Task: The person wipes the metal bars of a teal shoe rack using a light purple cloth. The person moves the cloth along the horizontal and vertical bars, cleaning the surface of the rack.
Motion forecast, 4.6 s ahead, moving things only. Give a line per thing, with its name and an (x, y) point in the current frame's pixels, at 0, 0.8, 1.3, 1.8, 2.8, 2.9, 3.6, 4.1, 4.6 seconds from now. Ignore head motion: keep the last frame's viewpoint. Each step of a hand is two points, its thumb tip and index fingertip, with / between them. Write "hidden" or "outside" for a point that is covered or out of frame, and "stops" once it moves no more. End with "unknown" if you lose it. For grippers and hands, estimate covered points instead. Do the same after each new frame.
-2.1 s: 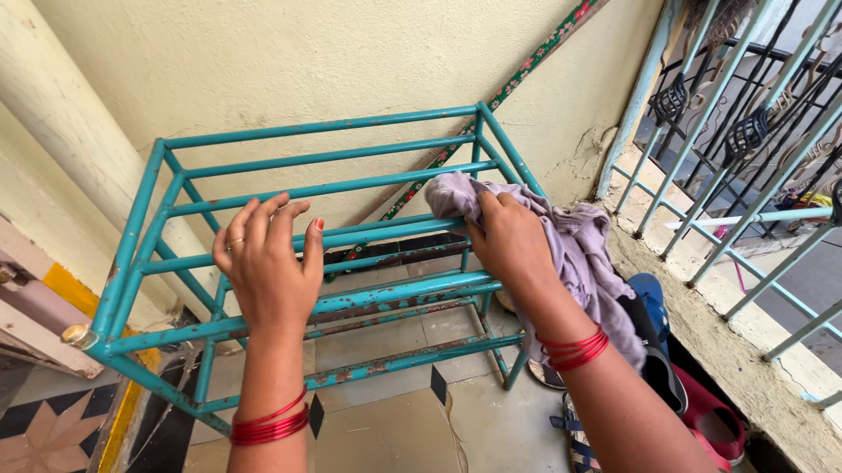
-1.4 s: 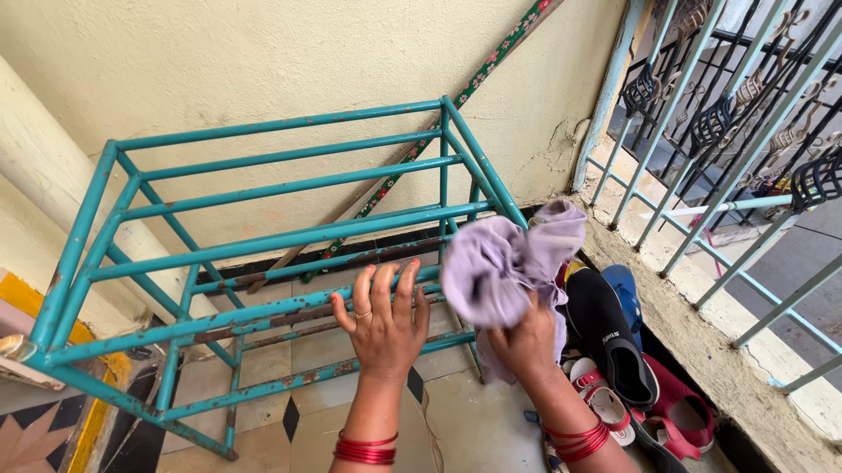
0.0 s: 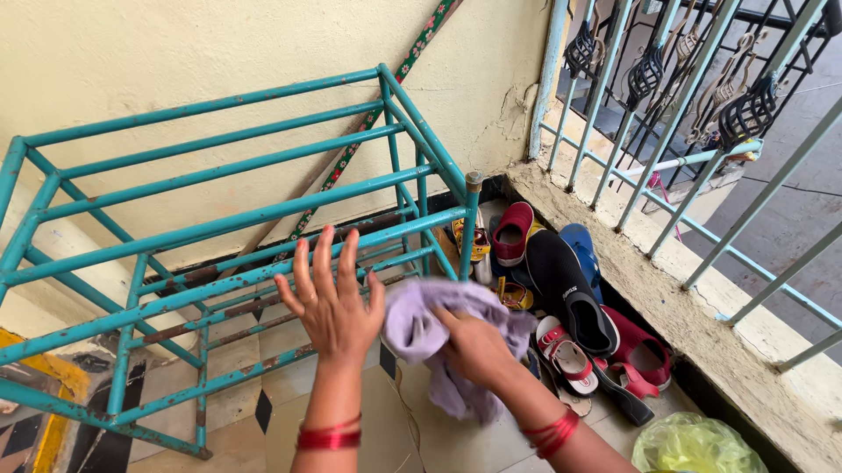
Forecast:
light purple cloth: (447, 335) (448, 306) (455, 263) (451, 287) (462, 329) (468, 336) (470, 335) (478, 330) (468, 331)
left hand: (370, 273)/(354, 237) (409, 350)/(377, 312) (410, 349)/(376, 317) stops
right hand: (442, 343)/(431, 307) (460, 279)/(474, 259) (479, 230)/(491, 205) (495, 244)/(478, 239) (460, 237)/(450, 234) (432, 240)/(429, 233) (421, 234)/(432, 222) (454, 218)/(454, 211) (423, 226)/(430, 221)

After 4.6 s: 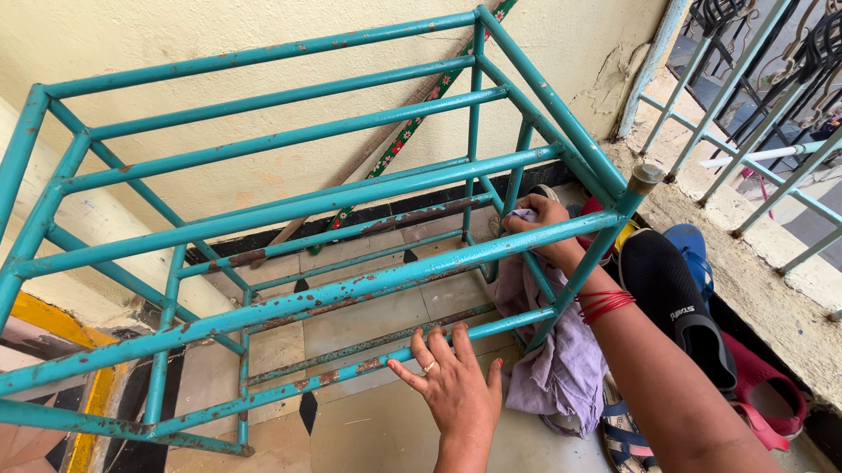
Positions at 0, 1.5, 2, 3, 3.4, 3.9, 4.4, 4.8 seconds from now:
light purple cloth: (555, 352) (548, 356) (577, 352) (491, 353) (476, 325) (498, 346) (502, 352) (501, 346)
left hand: (494, 368)/(455, 327) (495, 373)/(458, 312) (494, 374)/(455, 312) (418, 345)/(388, 328) (399, 362)/(381, 327) (420, 350)/(388, 329) (421, 349)/(387, 335) (419, 350)/(387, 345)
right hand: (506, 223)/(513, 216) (539, 350)/(543, 308) (521, 366)/(518, 316) (416, 247)/(415, 231) (330, 306)/(324, 288) (456, 276)/(460, 273) (463, 269)/(467, 271) (418, 279)/(427, 277)

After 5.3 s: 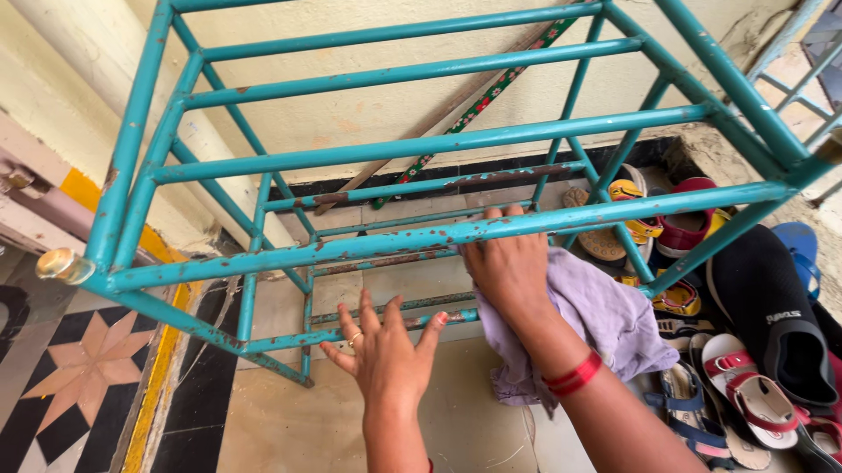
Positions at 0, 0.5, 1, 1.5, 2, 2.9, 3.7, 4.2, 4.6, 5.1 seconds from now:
light purple cloth: (585, 322) (574, 327) (565, 339) (569, 349) (545, 356) (241, 392) (253, 304) (304, 314) (277, 302) (265, 279)
left hand: (447, 320)/(398, 296) (243, 322)/(182, 336) (320, 320)/(193, 348) (320, 321)/(194, 350) (287, 343)/(207, 345) (95, 372)/(103, 349) (169, 184)/(207, 152) (277, 245)/(268, 225) (224, 225)/(244, 210) (188, 168)/(238, 155)
right hand: (469, 242)/(484, 221) (493, 250)/(497, 237) (489, 254)/(496, 247) (493, 258)/(501, 250) (447, 274)/(456, 271) (203, 273)/(275, 280) (243, 154)/(297, 169) (210, 111)/(245, 90) (234, 143)/(254, 104) (231, 145)/(255, 110)

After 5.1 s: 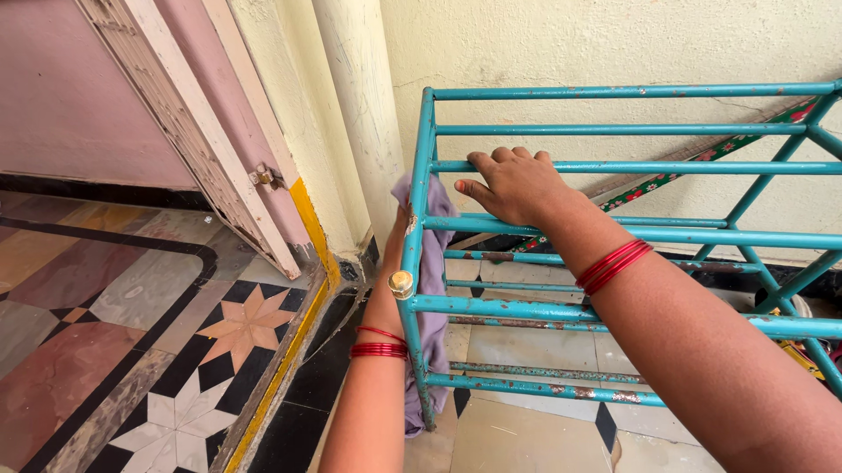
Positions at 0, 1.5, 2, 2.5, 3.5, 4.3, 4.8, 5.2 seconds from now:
light purple cloth: (426, 296) (438, 364) (441, 359) (434, 365) (430, 378) (427, 373) (403, 380) (413, 347)
left hand: (402, 191)/(434, 189) (440, 303)/(430, 291) (436, 274)/(428, 271) (425, 325)/(423, 308) (435, 368)/(427, 350) (419, 374)/(410, 347) (396, 337)/(392, 307) (408, 332)/(396, 291)
right hand: (458, 184)/(473, 160) (464, 187)/(477, 156) (466, 192)/(480, 161) (467, 191)/(477, 155) (470, 187)/(477, 151) (471, 186)/(478, 150) (477, 189)/(478, 149) (478, 190)/(479, 148)

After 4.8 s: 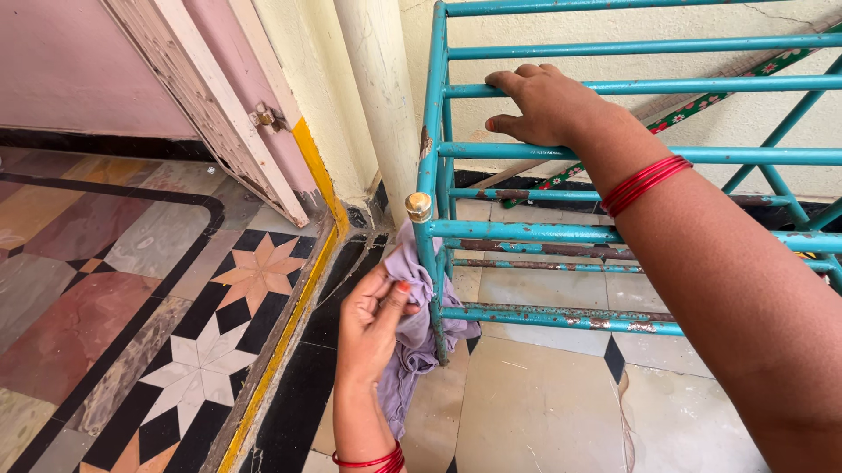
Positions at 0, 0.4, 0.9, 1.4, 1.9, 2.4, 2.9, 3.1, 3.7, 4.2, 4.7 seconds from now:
light purple cloth: (414, 322) (425, 289) (413, 336) (409, 347) (408, 345) (406, 295) (419, 316) (416, 332) (430, 359) (425, 324) (418, 355)
left hand: (407, 280)/(402, 249) (420, 273)/(406, 231) (448, 297)/(427, 270) (455, 331)/(438, 308) (450, 307)/(435, 287) (430, 273)/(442, 267) (448, 260)/(429, 236) (446, 268)/(416, 244) (394, 316)/(377, 314) (421, 256)/(396, 229) (420, 287)/(424, 268)

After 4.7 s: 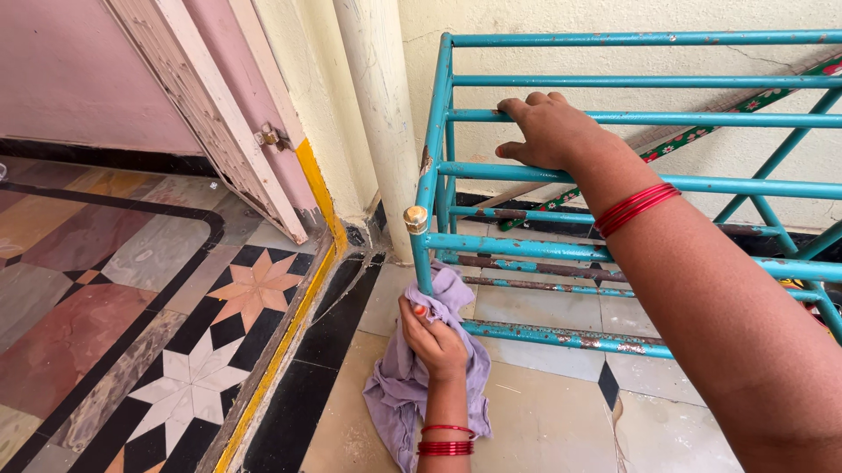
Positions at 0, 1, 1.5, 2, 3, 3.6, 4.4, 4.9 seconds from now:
light purple cloth: (414, 368) (413, 381) (413, 384) (417, 379) (429, 378) (405, 362) (432, 388) (491, 403)
left hand: (417, 301)/(422, 283) (444, 341)/(420, 335) (443, 352)/(421, 347) (447, 361)/(416, 352) (437, 382)/(411, 358) (374, 296)/(353, 279) (453, 320)/(421, 278) (449, 290)/(450, 275)
right hand: (498, 152)/(500, 105) (500, 153)/(502, 107) (497, 151)/(499, 104) (500, 151)/(505, 103) (491, 201)/(498, 169) (514, 258)/(513, 252) (456, 382)/(459, 379) (614, 369)/(612, 376)

